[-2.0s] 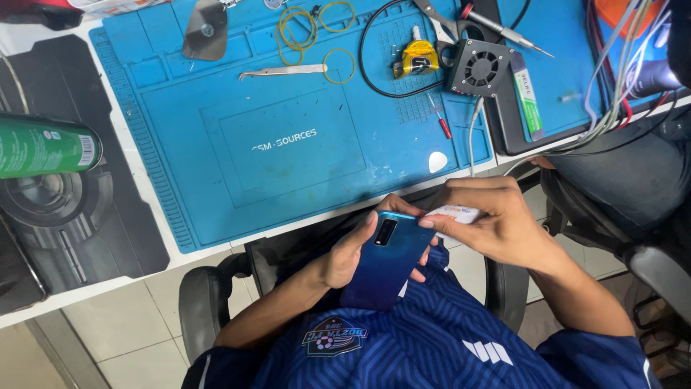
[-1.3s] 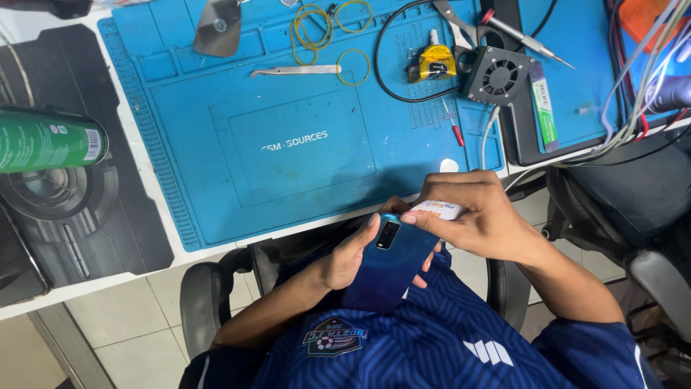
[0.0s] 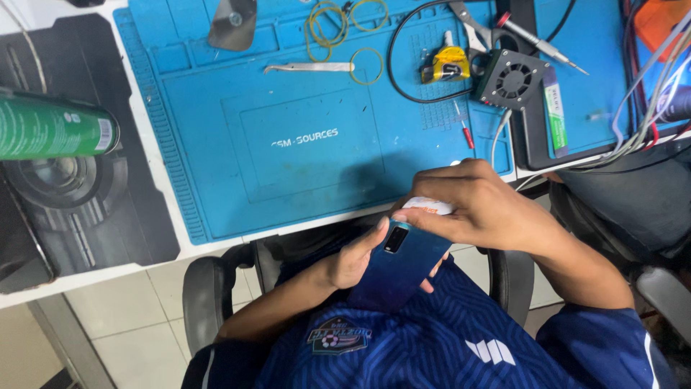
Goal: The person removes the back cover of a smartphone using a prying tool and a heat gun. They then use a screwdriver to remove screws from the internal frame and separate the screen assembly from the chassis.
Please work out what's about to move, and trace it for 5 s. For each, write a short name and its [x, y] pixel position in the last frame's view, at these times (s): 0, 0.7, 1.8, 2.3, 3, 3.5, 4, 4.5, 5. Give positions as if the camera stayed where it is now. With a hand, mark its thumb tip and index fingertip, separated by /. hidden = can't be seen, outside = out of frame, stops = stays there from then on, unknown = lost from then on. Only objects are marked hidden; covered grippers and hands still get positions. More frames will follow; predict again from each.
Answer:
blue smartphone body: [397, 267] [383, 253] [353, 187] [331, 155] [308, 191] [304, 182] [301, 174] [313, 165] [315, 182]
phone back cover, blue outside and black inside: [397, 268] [384, 254] [353, 187] [331, 155] [307, 194] [304, 188] [302, 183] [315, 181] [324, 211]
white plastic card: [428, 205] [437, 201] [431, 177] [438, 180] hidden hidden [328, 173] [371, 170] [374, 184]
left hand: [382, 214]/[439, 238] [349, 199]/[404, 188] [261, 170]/[322, 103] [227, 171]/[243, 91] [330, 193]/[277, 143] [326, 176]/[248, 151] [331, 190]/[258, 183] [326, 201]/[307, 170] [315, 210]/[318, 193]
right hand: [406, 223]/[408, 211] [412, 221]/[419, 206] [412, 186]/[418, 176] [405, 192]/[415, 178] [346, 174]/[306, 151] [313, 199]/[283, 162] [327, 184]/[330, 161] [364, 174]/[361, 160] [361, 183]/[367, 173]

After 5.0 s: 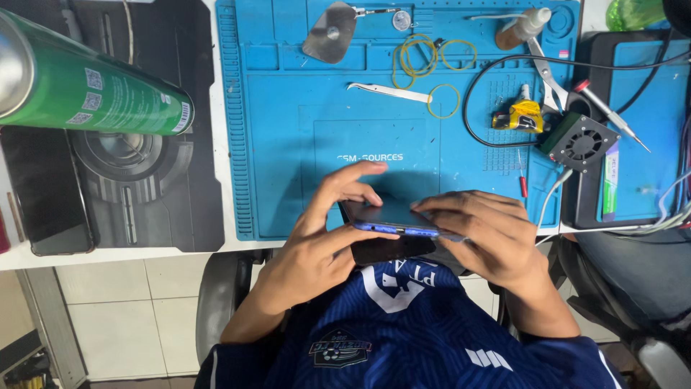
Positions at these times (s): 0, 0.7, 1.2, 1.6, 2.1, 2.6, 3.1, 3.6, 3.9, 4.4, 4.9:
blue smartphone body: [387, 217] [384, 221] [383, 230] [386, 228] [382, 228] [387, 230] [386, 218] [391, 219] [386, 220] [388, 212] [388, 190]
phone back cover, blue outside and black inside: [391, 249] [387, 257] [385, 270] [385, 262] [383, 265] [387, 271] [388, 259] [391, 254] [390, 264] [385, 252] [386, 233]
white plastic card: [445, 233] [442, 227] [433, 228] [433, 237] [430, 240] [434, 236] [440, 219] hidden hidden hidden [430, 209]
left hand: [381, 245]/[395, 234] [381, 237]/[376, 232] [392, 251]/[386, 234] [394, 251]/[387, 234] [391, 254]/[379, 232] [388, 247]/[382, 234] [385, 237]/[382, 222] [394, 241]/[383, 224] [389, 248]/[381, 231] [372, 231]/[390, 218] [392, 228]/[391, 213]
right hand: [430, 227]/[441, 222] [419, 226]/[428, 213] [418, 228]/[425, 219] [408, 236]/[422, 225] [410, 236]/[416, 224] [409, 232]/[417, 221] [421, 220]/[423, 210] [403, 222]/[412, 212] [404, 228]/[412, 213] [406, 218]/[410, 210] [417, 208]/[425, 203]

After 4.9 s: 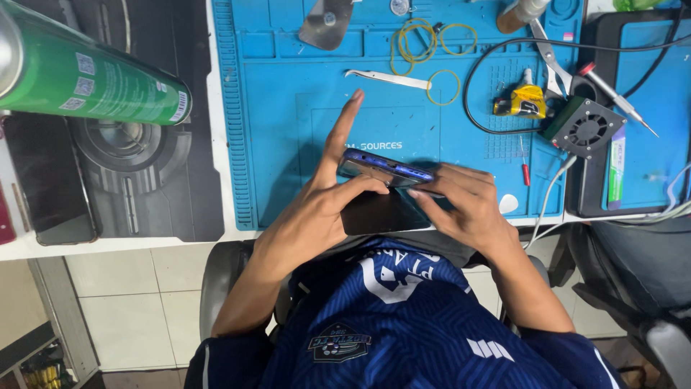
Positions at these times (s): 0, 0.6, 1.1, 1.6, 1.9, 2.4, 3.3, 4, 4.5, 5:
blue smartphone body: [384, 173] [394, 181] [391, 197] [388, 207] [392, 195] [404, 176] [465, 165] [406, 220] stops
phone back cover, blue outside and black inside: [381, 214] [387, 219] [378, 231] [375, 242] [377, 243] [375, 234] [306, 275] [283, 173] [337, 168] [349, 126]
white plastic card: [428, 192] [416, 198] hidden hidden hidden [486, 179] [507, 183] [480, 200] [480, 189] [414, 125]
left hand: [387, 210]/[386, 194] [364, 205]/[387, 199] [384, 236]/[384, 211] [370, 243]/[389, 220] [363, 233]/[388, 228] [368, 233]/[388, 224] [320, 261]/[326, 251] [283, 185]/[283, 152] [329, 176]/[322, 135] [351, 147]/[328, 99]
right hand: [415, 192]/[422, 186] [411, 203]/[413, 190] [407, 206]/[408, 195] [418, 207]/[409, 190] [411, 204]/[414, 192] [463, 179]/[453, 138] [518, 153]/[506, 146] [438, 205]/[455, 185] [460, 199]/[479, 195] [413, 131]/[431, 101]

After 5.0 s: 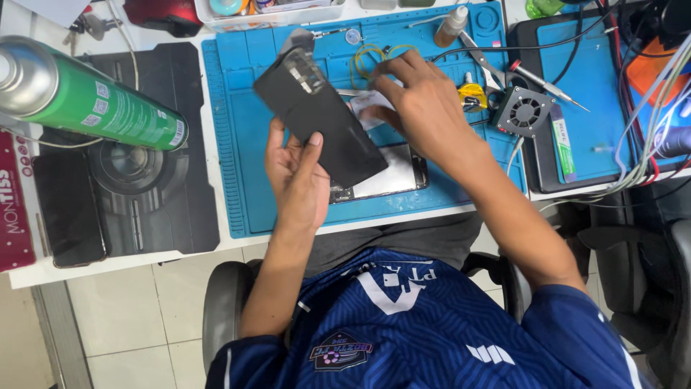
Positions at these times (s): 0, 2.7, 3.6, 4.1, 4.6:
phone back cover, blue outside and black inside: [321, 117] [398, 115] [384, 110] stops
left hand: [324, 131]/[302, 100] [400, 118]/[397, 73] [387, 112]/[400, 87] stops
right hand: [371, 114]/[378, 86] outside unknown

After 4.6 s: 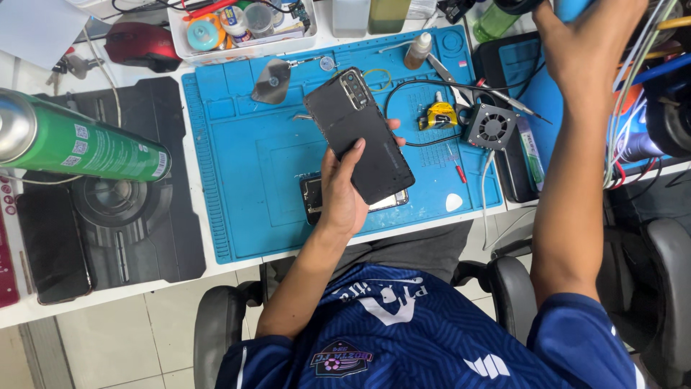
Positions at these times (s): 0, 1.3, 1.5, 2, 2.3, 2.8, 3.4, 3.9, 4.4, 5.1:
phone back cover, blue outside and black inside: [360, 136] [276, 127] [275, 124] [277, 122] [281, 136] [283, 180] [272, 158] [257, 193] [224, 213] [213, 234]
blue electric rotary tool: hidden [390, 239] [391, 236] [397, 230] [395, 228] [396, 230] [396, 234] [379, 214] [359, 207] [350, 215]
left hand: [362, 140]/[375, 118] [227, 163]/[289, 88] [225, 166]/[291, 91] [230, 165]/[297, 84] [280, 146]/[295, 85] [366, 165]/[327, 125] [353, 144]/[326, 104] [339, 153]/[339, 129] [299, 169]/[304, 143] [282, 195]/[262, 165]

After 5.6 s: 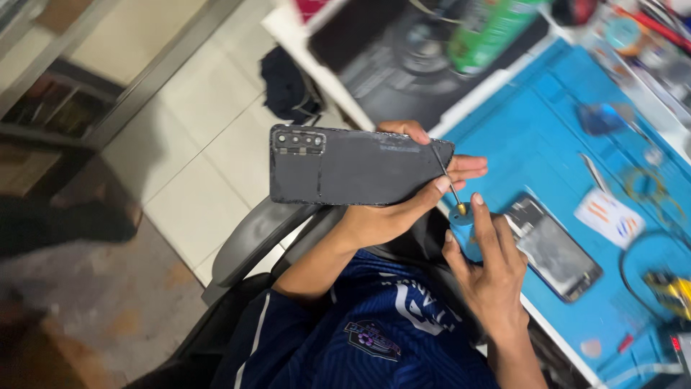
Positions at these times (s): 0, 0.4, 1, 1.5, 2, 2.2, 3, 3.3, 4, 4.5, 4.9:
phone back cover, blue outside and black inside: [358, 166] [289, 186] [293, 163] [488, 149] [549, 150] [533, 150] [523, 133] [526, 134] [526, 135] [532, 126] [535, 128]
blue electric rotary tool: [466, 233] [414, 220] [421, 209] [559, 268] [574, 293] [567, 280] [599, 280] [582, 278] [597, 277] [606, 282] [618, 278]
left hand: [443, 179]/[450, 154] [360, 178]/[349, 143] [369, 164]/[368, 136] [566, 207]/[594, 179] [608, 220]/[646, 207] [601, 196]/[633, 174] [587, 196]/[606, 182] [590, 195]/[612, 179] [591, 199]/[609, 184] [588, 198]/[608, 188] [586, 202]/[607, 192]
right hand: [449, 237]/[479, 195] [398, 223]/[408, 179] [404, 213]/[419, 169] [538, 259]/[595, 237] [555, 281]/[614, 265] [543, 270]/[600, 253] [569, 270]/[622, 249] [557, 270]/[605, 248] [571, 269]/[623, 245] [578, 273]/[628, 248] [580, 271]/[631, 243]

